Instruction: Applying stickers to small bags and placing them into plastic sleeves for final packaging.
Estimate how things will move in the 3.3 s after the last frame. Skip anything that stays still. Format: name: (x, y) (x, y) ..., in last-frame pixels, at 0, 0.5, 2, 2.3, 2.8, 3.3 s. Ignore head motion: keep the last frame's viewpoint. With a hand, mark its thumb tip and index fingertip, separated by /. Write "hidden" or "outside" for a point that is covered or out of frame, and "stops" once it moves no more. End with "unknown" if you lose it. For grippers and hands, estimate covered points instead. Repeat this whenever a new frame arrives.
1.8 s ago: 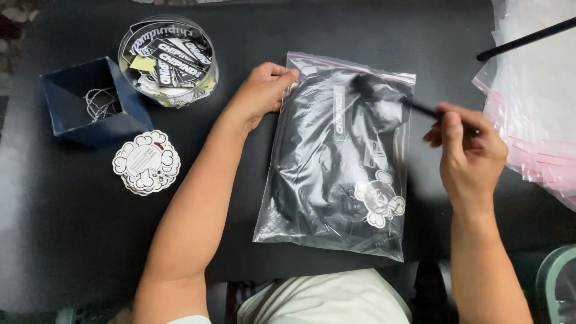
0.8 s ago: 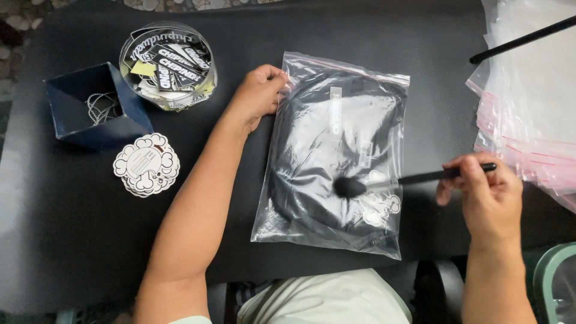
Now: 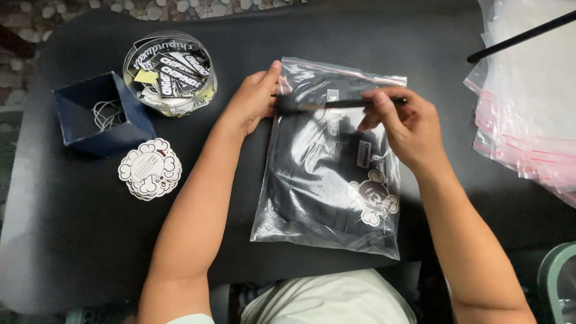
black bag sealed in clear plastic sleeve: (331, 159) (333, 159) (330, 145) (425, 133) outside outside
black makeup brush: (340, 104) (407, 188) (466, 105) stops
left hand: (279, 63)/(285, 78) (286, 70)/(290, 84) (294, 105)/(299, 66) unknown
right hand: (377, 97)/(367, 95) (457, 163)/(453, 185) (410, 145)/(420, 133) (452, 172)/(448, 172) outside outside

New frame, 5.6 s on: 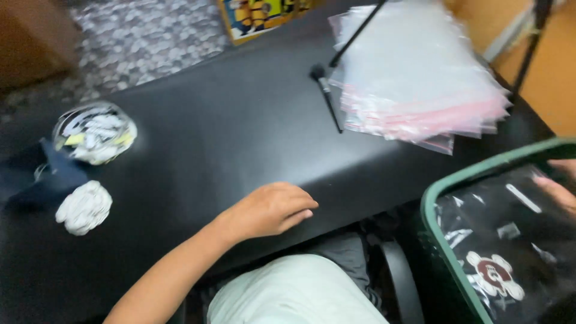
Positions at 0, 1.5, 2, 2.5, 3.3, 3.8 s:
left hand: (310, 214)/(315, 208) outside outside (14, 319)/outside outside outside
right hand: (510, 169)/(518, 151) (201, 127)/(213, 122) (220, 119)/(230, 115) (232, 116)/(246, 121) (228, 119)/(241, 122) (222, 123)/(235, 126)

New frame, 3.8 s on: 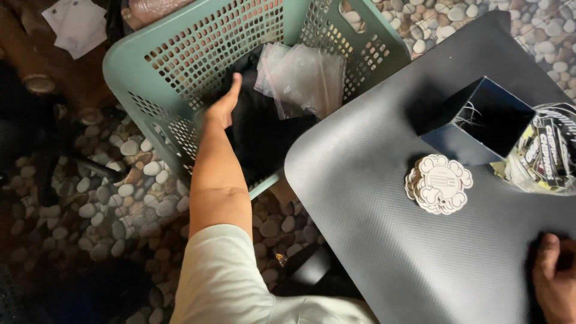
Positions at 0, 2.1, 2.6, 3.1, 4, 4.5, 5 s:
black sling bag with white label and strap: (261, 121) outside outside outside outside outside outside
left hand: (237, 72)/(240, 94) (15, 11)/outside unknown
right hand: (551, 240)/(548, 254) (543, 238)/(562, 242) unknown

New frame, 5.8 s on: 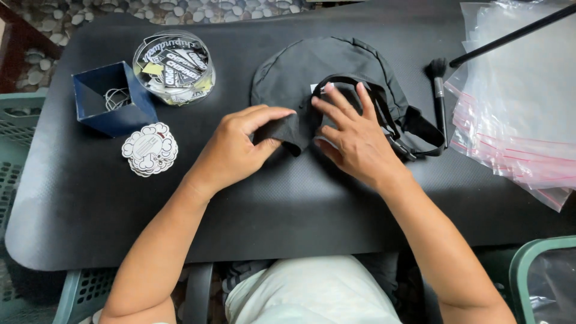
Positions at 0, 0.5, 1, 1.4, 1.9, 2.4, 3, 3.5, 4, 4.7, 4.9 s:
left hand: (284, 136)/(293, 112) (259, 123)/(266, 101) (301, 148)/(295, 138) (312, 161)/(315, 146) (310, 174)/(323, 147) (285, 145)/(297, 128) (304, 137)/(292, 100) (333, 189)/(330, 151) (362, 149)/(355, 121) (313, 144)/(316, 123) (315, 127)/(313, 121)
right hand: (317, 144)/(317, 134) (313, 159)/(308, 145) (303, 218)/(298, 202) (332, 184)/(333, 175) (325, 167)/(336, 163) (365, 137)/(374, 124) (442, 96)/(444, 71) (503, 61)/(468, 53) (373, 95)/(363, 79) (366, 116)/(374, 81) (371, 113)/(382, 75)

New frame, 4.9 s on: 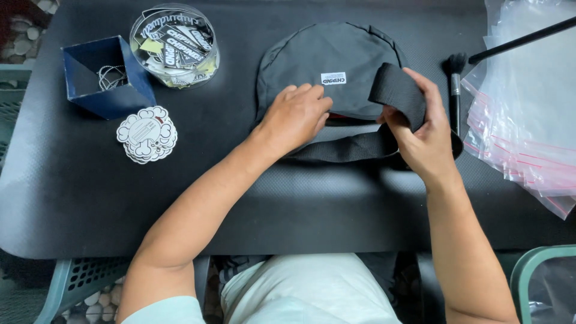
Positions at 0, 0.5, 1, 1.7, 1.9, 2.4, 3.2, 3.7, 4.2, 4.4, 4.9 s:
black sling bag with white label and strap: (335, 77) (344, 71) (344, 64) (341, 65) (339, 66) (339, 58) (340, 57) (341, 55) (339, 58) (339, 61) (335, 63)
left hand: (323, 119)/(322, 112) (336, 59)/(333, 61) (339, 86)/(336, 86) (314, 102)/(313, 94) (320, 98)/(320, 91) (314, 96)/(318, 90) (291, 98)/(284, 81) (286, 98)/(285, 86) (285, 99)/(285, 85) (285, 103)/(288, 87) (287, 112)/(287, 93)
right hand: (388, 109)/(403, 68) (358, 141)/(356, 92) (332, 75)/(337, 70) (328, 101)/(339, 87) (336, 109)/(344, 96) (327, 80)/(338, 80) (328, 99)/(336, 95) (319, 87)/(327, 82) (295, 91)/(307, 88) stops

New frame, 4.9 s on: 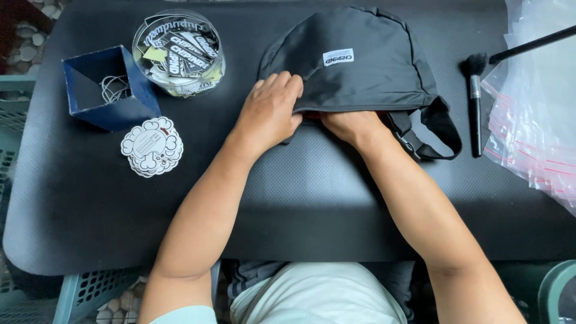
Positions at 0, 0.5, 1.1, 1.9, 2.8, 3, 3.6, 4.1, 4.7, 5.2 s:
black sling bag with white label and strap: (347, 67) (347, 70) (351, 71) (347, 61) (356, 84) (359, 86) (357, 84) (364, 87) (362, 96) (365, 95)
left hand: (296, 118)/(296, 99) (297, 118)/(298, 99) (359, 108)/(378, 78) (366, 102)/(378, 78) (379, 118)/(373, 81) (344, 81)/(339, 49) (325, 43)/(308, 29) (340, 59)/(335, 12) (340, 83)/(348, 58) (339, 88)/(351, 60)
right hand: (306, 97)/(319, 95) (381, 144)/(382, 129) (394, 137)/(390, 114) (345, 95)/(347, 83) (362, 128)/(365, 114) (366, 133)/(370, 119) (370, 146)/(377, 129) (354, 128)/(365, 106) (352, 157)/(368, 130) (365, 147)/(390, 120)

